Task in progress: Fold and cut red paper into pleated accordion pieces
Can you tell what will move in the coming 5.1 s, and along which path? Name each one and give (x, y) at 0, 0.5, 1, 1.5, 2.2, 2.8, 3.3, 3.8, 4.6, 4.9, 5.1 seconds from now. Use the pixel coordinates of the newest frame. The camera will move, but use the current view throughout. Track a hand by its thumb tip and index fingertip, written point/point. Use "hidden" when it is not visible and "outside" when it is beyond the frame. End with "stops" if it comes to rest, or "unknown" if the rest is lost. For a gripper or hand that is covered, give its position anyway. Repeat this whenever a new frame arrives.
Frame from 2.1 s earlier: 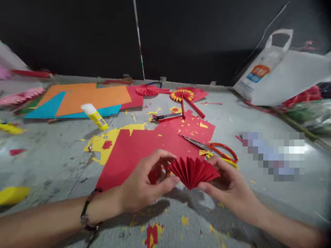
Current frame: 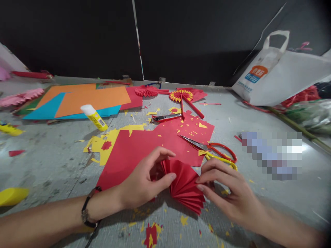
red pleated paper fan: (185, 184) (188, 179) (190, 181) (190, 180) (189, 180) (187, 177) (192, 181) (189, 179) (181, 187) (154, 133) (154, 133)
left hand: (177, 174)/(175, 161) (177, 173)/(171, 148) (183, 182)/(178, 177) (183, 176)/(178, 174) (181, 175)/(177, 171) (177, 170)/(172, 166) (182, 185)/(180, 175) (177, 178)/(185, 179) (175, 200)/(166, 214) (150, 164)/(155, 158) (163, 170)/(163, 167)
right hand: (201, 185)/(198, 187) (204, 175)/(202, 179) (199, 185)/(194, 183) (201, 180)/(195, 182) (204, 178)/(197, 180) (207, 174)/(200, 175) (203, 177)/(197, 181) (206, 191)/(198, 188) (206, 178)/(208, 183) (210, 181)/(223, 191) (207, 177)/(216, 187)

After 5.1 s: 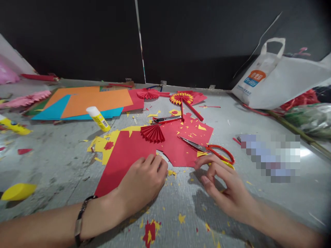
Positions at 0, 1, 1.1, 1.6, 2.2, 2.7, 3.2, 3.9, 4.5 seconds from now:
red rectangular paper sheet: (129, 157) (137, 156) (141, 156) (139, 154) (132, 162) (132, 171) (140, 170) (164, 166) (171, 184)
left hand: (163, 170)/(163, 167) (173, 186)/(177, 164) (173, 196)/(182, 172) (173, 184)/(174, 169) (146, 179)/(160, 168) (147, 226)/(159, 186) unknown
right hand: (205, 177)/(213, 186) (202, 181)/(208, 187) (202, 181)/(208, 187) (199, 177)/(206, 184) (200, 177)/(205, 183) (201, 182)/(203, 184) (200, 180)/(203, 183) (201, 182)/(209, 190) (194, 226)/(183, 200)

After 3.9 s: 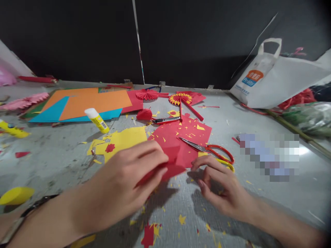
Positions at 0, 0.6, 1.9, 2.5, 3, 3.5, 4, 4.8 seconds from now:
red rectangular paper sheet: (163, 167) (170, 186) (186, 157) (176, 154) (177, 158) (180, 160) stops
left hand: (164, 162)/(170, 166) (166, 180)/(172, 184) (171, 188)/(179, 187) (174, 190)/(176, 192) (173, 191)/(176, 195) (175, 194)/(175, 197) (174, 202)/(172, 202) (167, 210)/(170, 208)
right hand: (200, 182)/(209, 190) (195, 227)/(183, 201) (196, 192)/(192, 174) (200, 178)/(193, 178) (200, 180)/(199, 185) (199, 183)/(198, 189) (201, 190)/(198, 195) (195, 214)/(182, 203)

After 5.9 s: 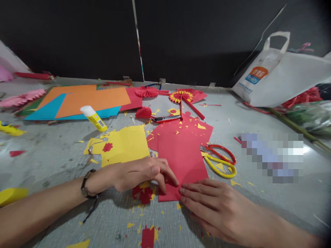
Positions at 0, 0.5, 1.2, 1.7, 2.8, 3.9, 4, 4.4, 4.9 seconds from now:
red rectangular paper sheet: (182, 163) (182, 164) (182, 164) (182, 164) (182, 164) (178, 165) (172, 165) (168, 164) (169, 164)
left hand: (163, 175)/(168, 206) (166, 183)/(162, 206) (163, 173)/(170, 204) (169, 190)/(156, 209) (175, 234)/(179, 209) outside/(177, 218) (177, 245)/(165, 222) outside/(183, 209) outside/(185, 210)
right hand: (194, 216)/(180, 203) outside/(171, 217) (187, 241)/(166, 219) (188, 238)/(172, 212) (192, 192)/(191, 192) (198, 195)/(200, 192) (195, 195)/(196, 194) (196, 191)/(196, 192) (205, 201)/(202, 200)

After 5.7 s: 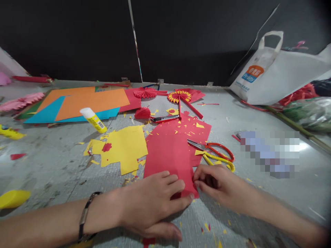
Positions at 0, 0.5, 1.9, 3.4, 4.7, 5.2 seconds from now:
left hand: outside/(193, 201) outside/(192, 202) outside/(191, 205) outside/(186, 211) unknown
right hand: (198, 184)/(197, 188) (199, 188)/(198, 189) (198, 185)/(189, 184) (198, 193)/(191, 184) (196, 209)/(192, 208) (197, 209)/(195, 211)

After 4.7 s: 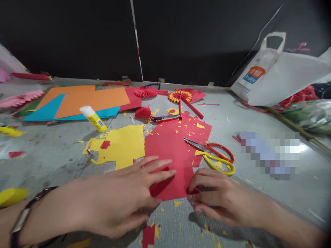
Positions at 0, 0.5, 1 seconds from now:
right hand: (196, 209)/(192, 209) (197, 209)/(195, 212) (210, 156)/(208, 148)

